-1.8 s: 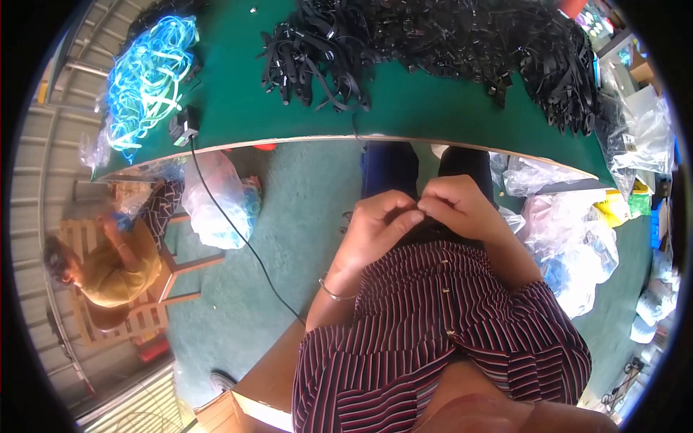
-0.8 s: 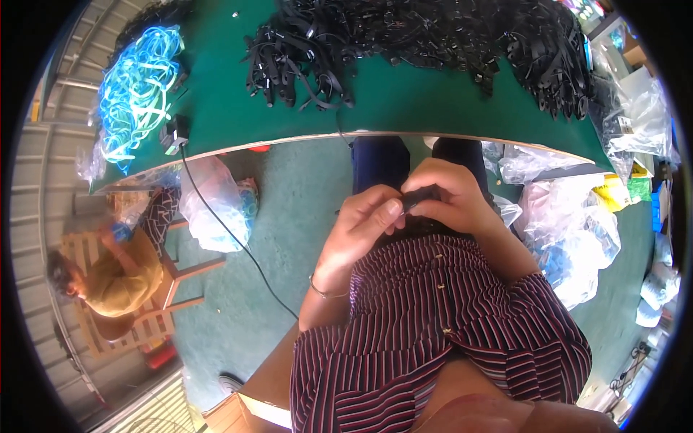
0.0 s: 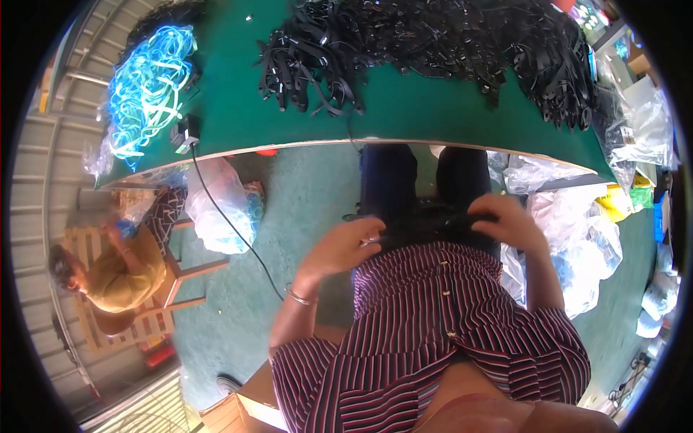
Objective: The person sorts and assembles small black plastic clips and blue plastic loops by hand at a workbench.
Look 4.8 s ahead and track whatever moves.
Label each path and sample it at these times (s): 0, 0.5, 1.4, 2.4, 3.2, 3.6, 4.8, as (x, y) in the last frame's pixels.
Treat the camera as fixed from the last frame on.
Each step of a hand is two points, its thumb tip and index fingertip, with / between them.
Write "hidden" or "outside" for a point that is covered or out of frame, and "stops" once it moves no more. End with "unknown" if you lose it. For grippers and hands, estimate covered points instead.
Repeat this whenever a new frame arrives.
flat black strap: hidden hidden (196, 51) (386, 134) (410, 196) (432, 206) (400, 129)
left hand: (376, 249)/(380, 230) (293, 102)/(280, 99) (178, 52)/(186, 51) (394, 190)/(390, 173) (404, 205)/(399, 189) (413, 214)/(408, 198) (405, 136)/(409, 118)
right hand: (477, 229)/(477, 215) (452, 120)/(453, 114) unknown

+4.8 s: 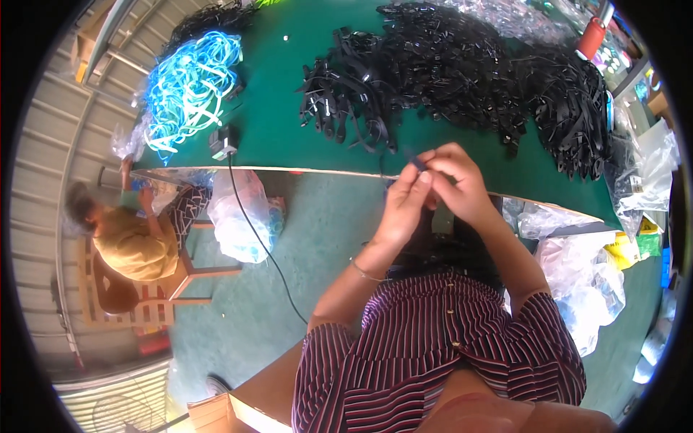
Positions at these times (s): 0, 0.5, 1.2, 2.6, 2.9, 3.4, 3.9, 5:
flat black strap: (422, 167) (267, 154) (281, 125) stops
black strap with metal keeper: hidden hidden hidden (424, 184) (470, 213) (486, 213) (491, 225) (520, 217)
plain black strap: hidden hidden hidden hidden (569, 139) (537, 179) (512, 211) (533, 215)
left hand: (427, 175)/(432, 158) (255, 125)/(262, 127) (356, 82)/(342, 91) (411, 189)/(424, 180) (457, 218)/(465, 209) (481, 207)/(487, 205) (488, 230)/(493, 224) (502, 160)/(500, 155)
right hand: (431, 174)/(427, 166) (464, 168)/(461, 161) (458, 167)/(455, 163) (552, 148)/(558, 137) (566, 139)/(572, 128) (536, 198)/(541, 188) (514, 217)/(494, 227) (524, 213)/(511, 205)

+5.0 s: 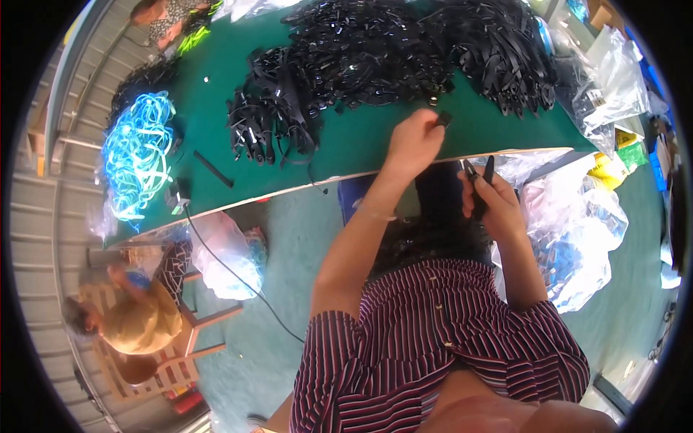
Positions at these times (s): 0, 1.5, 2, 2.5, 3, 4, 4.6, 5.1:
black strap with metal keeper: (473, 184) (410, 214) (411, 217) (404, 209) (403, 226) (407, 229) (408, 238) (412, 246)
plain black strap: (487, 176) (421, 195) (419, 199) (419, 209) (411, 204) (418, 225) (430, 219) (437, 220)
small black buckle: (442, 119) (384, 217) (394, 219) (394, 212) (394, 226) (398, 232) (404, 240) (410, 247)
left hand: (437, 129)/(434, 125) (359, 213)/(387, 217) (371, 213)/(396, 219) (394, 215)/(392, 214) (385, 223)/(390, 216) (386, 231)/(389, 230) (413, 246)/(406, 248) (398, 244)/(404, 255)
right hand: (476, 178)/(460, 174) (416, 208)/(413, 225) (413, 215)/(412, 228) (410, 214)/(412, 209) (406, 223)/(405, 215) (398, 242)/(392, 223) (409, 234)/(416, 241) (418, 243)/(416, 239)

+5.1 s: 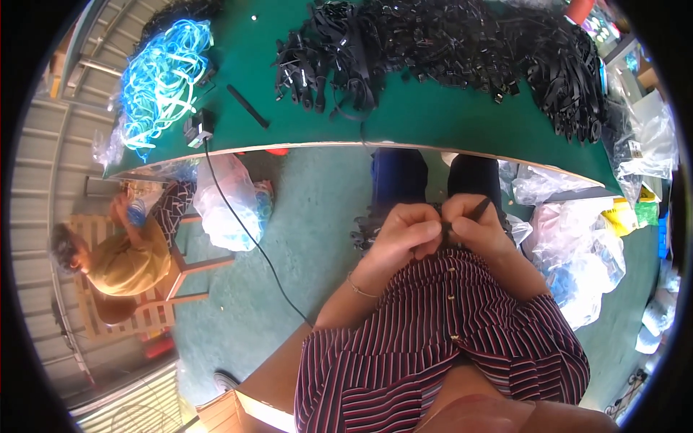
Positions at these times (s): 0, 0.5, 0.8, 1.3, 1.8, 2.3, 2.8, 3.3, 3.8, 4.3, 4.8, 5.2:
black strap with metal keeper: (446, 229) (436, 208) (432, 204) (410, 187) (402, 189) (407, 204) (418, 213) (411, 209) (413, 208) (418, 226) (416, 241) (420, 212)
plain black strap: (478, 211) (456, 204) (455, 200) (435, 196) (446, 186) (427, 206) (428, 205) (441, 207) (428, 202) (433, 229) (439, 248) (439, 212)
small black buckle: (444, 231) (431, 210) (421, 206) (411, 182) (401, 183) (410, 196) (421, 204) (421, 209) (421, 206) (425, 229) (426, 246) (428, 212)
left hand: (435, 224)/(434, 237) (421, 209)/(428, 217) (409, 205)/(424, 201) (405, 188)/(416, 190) (390, 187)/(408, 208) (387, 189)/(410, 217) (401, 196)/(420, 222) (406, 208)/(412, 214) (420, 211)/(420, 213) (417, 229)/(421, 231) (417, 242)/(426, 240) (413, 217)/(419, 214)
right hand: (455, 228)/(451, 224) (436, 221)/(436, 201) (436, 214)/(437, 193) (432, 195)/(430, 181) (439, 196)/(439, 185) (433, 209)/(437, 202) (435, 206)/(438, 199) (467, 204)/(472, 217) (433, 201)/(433, 199) (445, 216)/(440, 226) (462, 239)/(453, 253) (455, 216)/(447, 219)

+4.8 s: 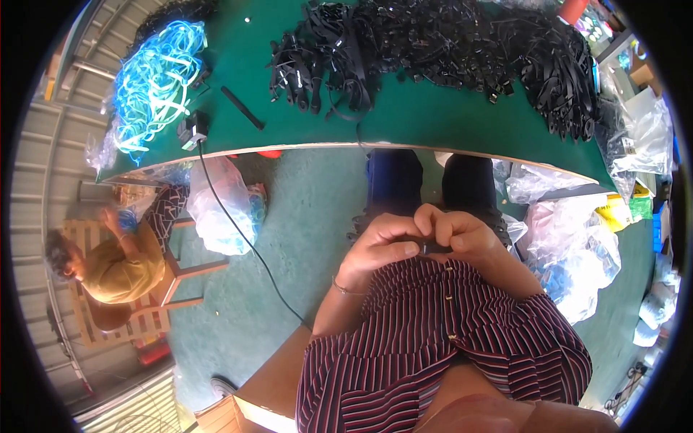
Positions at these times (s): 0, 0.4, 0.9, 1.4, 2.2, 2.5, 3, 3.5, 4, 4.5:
black strap with metal keeper: (414, 241) (417, 212) (413, 206) (412, 214) (421, 216) (428, 243) (418, 217) (414, 218) (400, 245) hidden
plain black strap: (437, 248) (436, 212) (433, 206) (433, 209) (431, 216) (438, 245) (443, 212) (445, 207) (456, 239) hidden
small black buckle: (424, 247) (425, 213) (420, 206) (418, 212) (425, 216) (432, 244) (429, 213) (427, 212) (428, 242) hidden
left hand: (415, 243)/(423, 240) (410, 218)/(416, 215) (405, 208)/(410, 200) (409, 215)/(408, 209) (423, 222)/(419, 214) (426, 248)/(421, 247) (409, 205)/(422, 214) (403, 211)/(418, 208) (381, 261)/(387, 242) (331, 91)/(318, 96)
right hand: (460, 239)/(451, 252) (452, 216)/(444, 219) (421, 216)/(420, 199) (421, 221)/(419, 204) (429, 214)/(437, 216) (444, 238)/(457, 248) (426, 221)/(428, 201) (437, 223)/(433, 199) (477, 251)/(473, 233) (467, 233)/(464, 217)

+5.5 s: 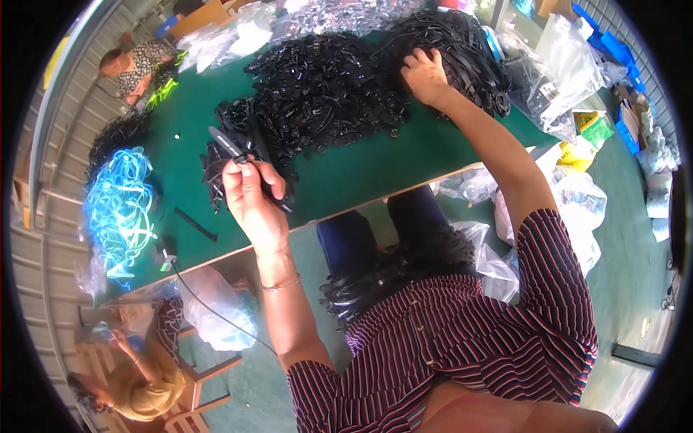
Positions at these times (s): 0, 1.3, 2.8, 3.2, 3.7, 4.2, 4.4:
black strap with metal keeper: (243, 160) (345, 154) (415, 195) (388, 224) (385, 247) (382, 252) (382, 253)
plain black strap: hidden (506, 83) (428, 184) (403, 206) (399, 221) (396, 229) (395, 230)
small black buckle: hidden hidden (344, 136) (374, 230) (369, 247) (368, 253) (368, 254)
left hand: (243, 166)/(250, 159) (346, 166)/(348, 158) (341, 139)/(347, 135) (352, 228)/(377, 231) (353, 244)/(375, 242) (349, 248)/(372, 247) (350, 253)/(372, 248)
right hand: (412, 75)/(406, 70) (516, 74)/(502, 63) (416, 188)/(410, 188) (396, 220)/(391, 217) (388, 240)/(382, 239) (387, 247)/(381, 243) (385, 248)/(380, 243)

